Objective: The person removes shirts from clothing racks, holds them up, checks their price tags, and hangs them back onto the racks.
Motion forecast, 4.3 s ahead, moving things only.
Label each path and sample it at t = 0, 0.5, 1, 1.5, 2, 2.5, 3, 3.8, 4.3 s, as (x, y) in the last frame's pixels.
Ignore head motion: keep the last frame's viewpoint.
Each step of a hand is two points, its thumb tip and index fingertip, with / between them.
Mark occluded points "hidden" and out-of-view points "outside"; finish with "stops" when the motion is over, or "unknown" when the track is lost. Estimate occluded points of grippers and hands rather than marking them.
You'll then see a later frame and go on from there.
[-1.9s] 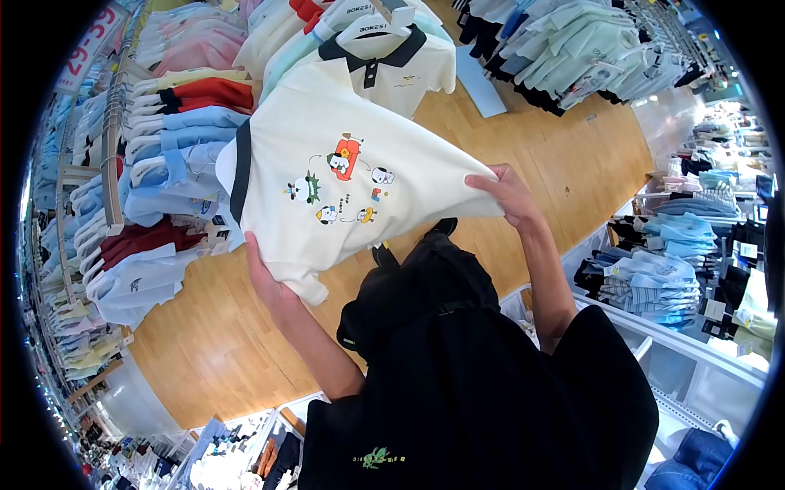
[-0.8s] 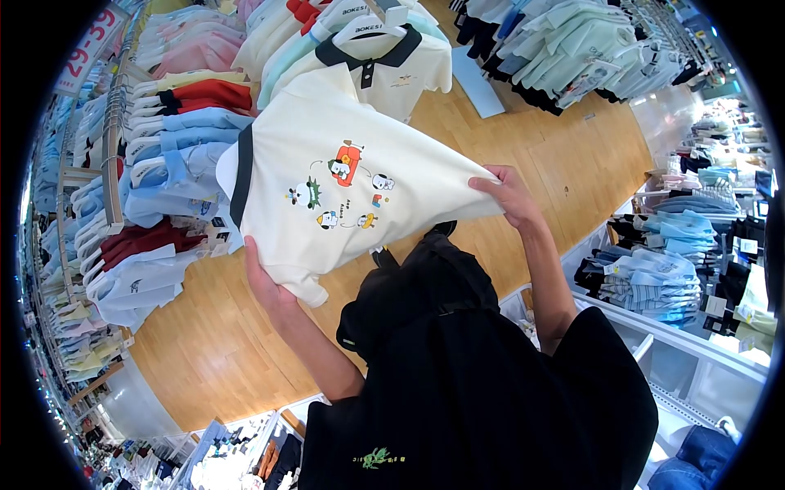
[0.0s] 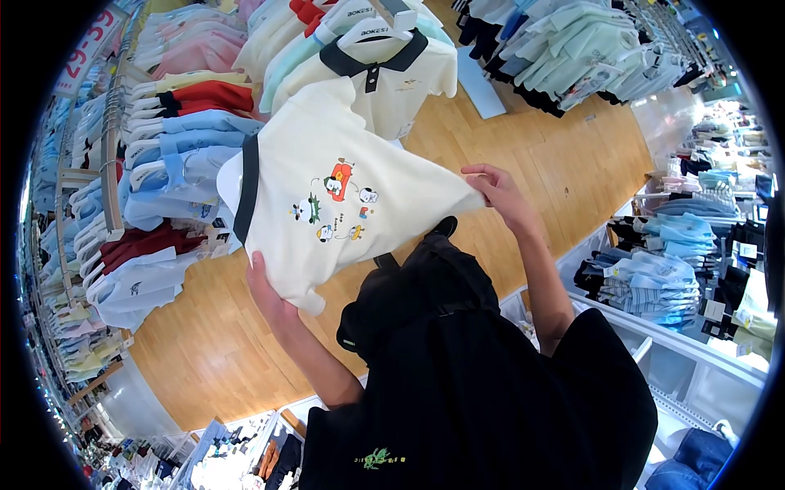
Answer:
cream polo shirt with dark collar and cartoon print on hanger: (337, 194) (302, 204) (345, 201) (391, 222) (391, 219) (385, 213) (385, 215) (392, 219) (398, 220)
left hand: (253, 253)/(263, 238) (314, 258)/(310, 259) (393, 247)/(369, 231) (295, 223)/(283, 213) (291, 220)/(295, 245) (286, 219)/(292, 245) (292, 225)/(297, 232) (323, 234)/(318, 233) (331, 236)/(327, 235)
right hand: (470, 179)/(464, 174) (390, 202)/(386, 205) (344, 223)/(346, 191) (422, 206)/(405, 191) (447, 202)/(441, 203) (436, 186)/(449, 194) (441, 192)/(446, 195) (436, 181)/(440, 188) (440, 189)/(441, 191)

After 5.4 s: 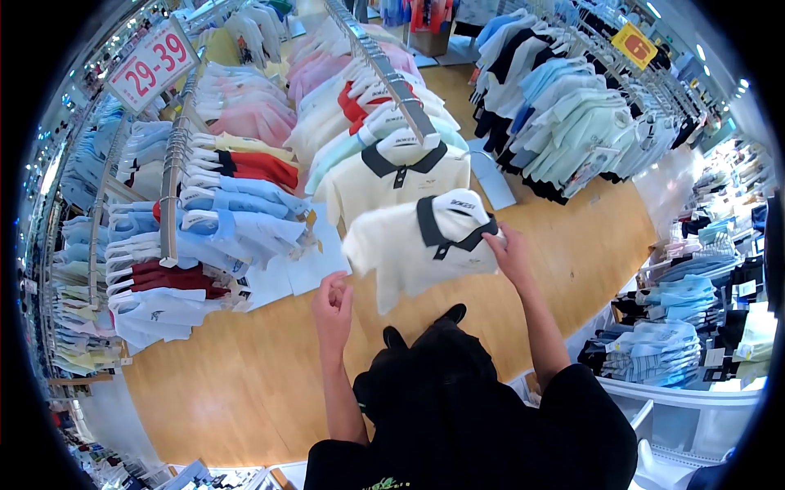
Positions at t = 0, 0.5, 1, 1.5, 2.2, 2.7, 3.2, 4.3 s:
cream polo shirt with dark collar and cartoon print on hanger: (423, 245) (426, 192) (418, 197) (421, 192) (436, 189) stops
left hand: (348, 287)/(347, 280) (361, 303)/(362, 299) (362, 313)/(365, 308) (365, 312)/(369, 310) (386, 298)/(389, 297) (427, 285)/(426, 285) (507, 240)/(503, 239) (503, 130)/(501, 132)
right hand: (484, 235)/(493, 232) (482, 174)/(501, 171) (458, 167)/(478, 159) (457, 175)/(472, 163) (480, 200)/(486, 190) (482, 224)/(485, 224) (519, 345)/(517, 350) (477, 124)/(477, 128)

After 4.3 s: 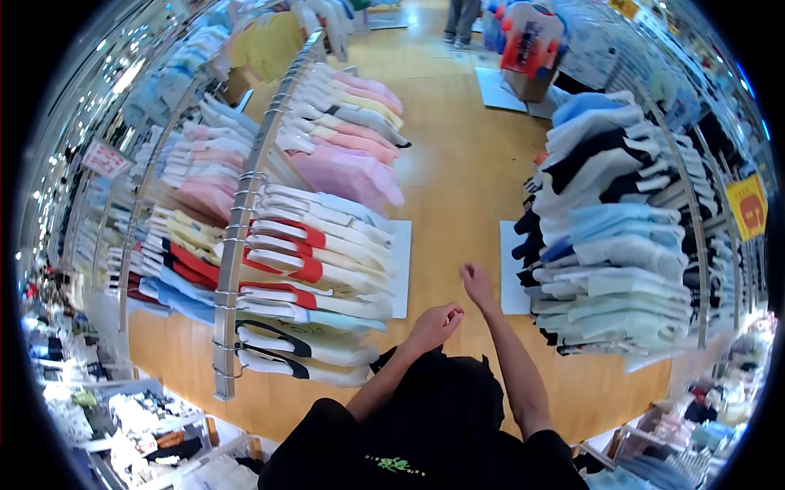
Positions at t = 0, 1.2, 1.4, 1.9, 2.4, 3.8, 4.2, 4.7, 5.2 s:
pink tie-dye puff-sleeve shirt on hanger: (343, 181) (335, 178) (350, 184) (466, 190) (484, 191) (484, 208) (484, 213) stops
left hand: (459, 317)/(458, 315) (429, 236)/(427, 236) (422, 244)/(421, 245) (402, 203)/(378, 191) (415, 185)/(414, 174) (374, 194)/(383, 206) (375, 197)/(381, 212) (430, 205)/(419, 200) (411, 197)/(417, 205)
right hand: (460, 268)/(462, 269) (328, 158)/(325, 145) (358, 173)/(356, 161) (510, 165)/(502, 161) (545, 176)/(538, 174) (537, 191)/(535, 200) (538, 195)/(534, 203) stops

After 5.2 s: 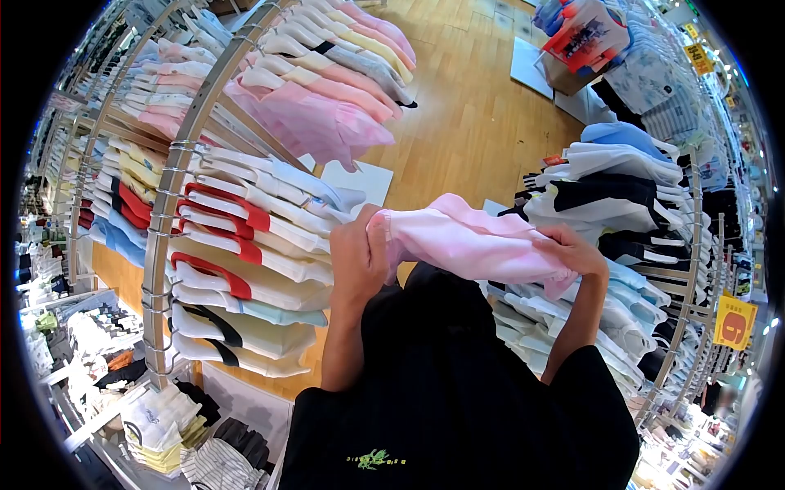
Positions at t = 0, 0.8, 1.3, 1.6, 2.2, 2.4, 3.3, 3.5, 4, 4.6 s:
pink tie-dye puff-sleeve shirt on hanger: (472, 241) (476, 242) (480, 221) (477, 218) (477, 210) (481, 204) (463, 234) (461, 233) (453, 235) (452, 235)
left hand: (380, 215)/(387, 222) (367, 211)/(367, 227) (359, 222)/(358, 220) (331, 205)/(353, 213) (313, 211)/(309, 207) (348, 216)/(325, 191) (417, 237)/(389, 241) stops
right hand: (534, 242)/(528, 243) (540, 244)/(534, 249) (554, 231)/(544, 230) (553, 229)/(543, 226) (561, 214)/(552, 213) (558, 214)/(552, 210) (524, 211)/(530, 192) (500, 225)/(500, 208) (474, 242)/(480, 231) (470, 244)/(478, 225)

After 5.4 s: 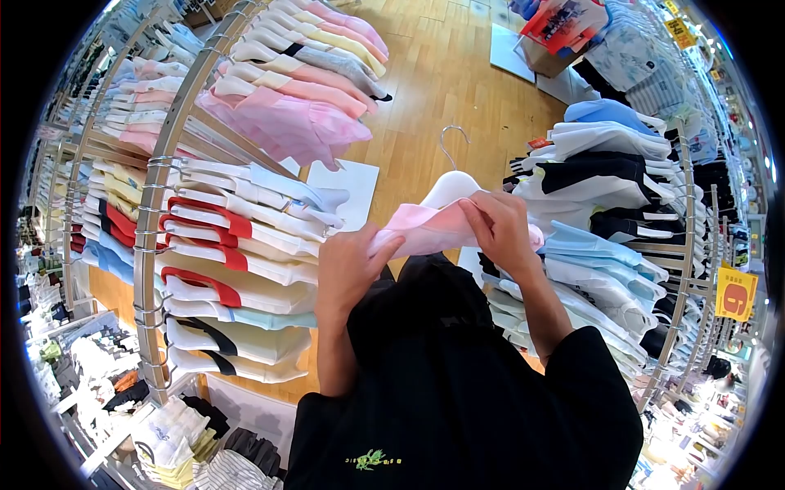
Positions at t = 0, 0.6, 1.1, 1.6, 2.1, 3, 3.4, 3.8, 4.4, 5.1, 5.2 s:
pink tie-dye puff-sleeve shirt on hanger: (435, 228) (434, 228) (431, 222) (430, 217) (427, 202) (424, 184) (423, 185) (412, 180) (423, 191) (415, 180) (414, 179)
left hand: (398, 239)/(377, 241) (399, 240)/(375, 243) (395, 235)/(373, 237) (388, 232)/(368, 235) (360, 227)/(345, 233) (331, 218)/(325, 232) (334, 219)/(329, 236) (342, 220)/(336, 236) (347, 223)/(343, 230) (338, 220)/(338, 230) (338, 220)/(336, 231)
right hand: (462, 207)/(473, 213) (468, 211)/(469, 215) (474, 222)/(464, 207) (483, 203)/(481, 197) (508, 180)/(509, 179) (542, 166)/(526, 183) (550, 169)/(535, 171) (531, 181)/(523, 172) (506, 185)/(502, 187) (518, 180)/(507, 174) (517, 179)/(505, 175)

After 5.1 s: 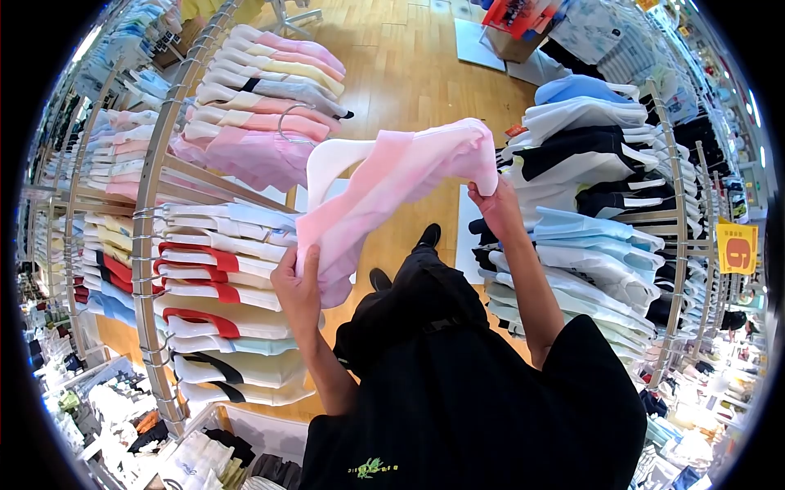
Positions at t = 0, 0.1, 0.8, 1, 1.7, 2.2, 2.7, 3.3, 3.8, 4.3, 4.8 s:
pink tie-dye puff-sleeve shirt on hanger: (383, 192) (382, 192) (385, 192) (385, 193) (394, 199) (399, 202) (402, 206) (397, 203) (368, 187) (365, 194) (396, 216)
left hand: (312, 244)/(315, 253) (311, 244)/(313, 254) (313, 243)/(315, 252) (311, 243)/(314, 254) (317, 245)/(320, 252) (320, 247)/(321, 257) (322, 248)/(320, 257) (320, 247)/(316, 255) (294, 244)/(297, 256) (300, 246)/(301, 256) (348, 251)/(332, 256)
right hand: (490, 173)/(478, 170) (489, 172)/(476, 171) (497, 170)/(487, 154) (500, 172)/(477, 151) (496, 162)/(473, 146) (512, 157)/(476, 144) (474, 177)/(458, 156) (463, 168)/(455, 157) (519, 161)/(497, 152) (503, 159)/(495, 163) (459, 186)/(452, 181)

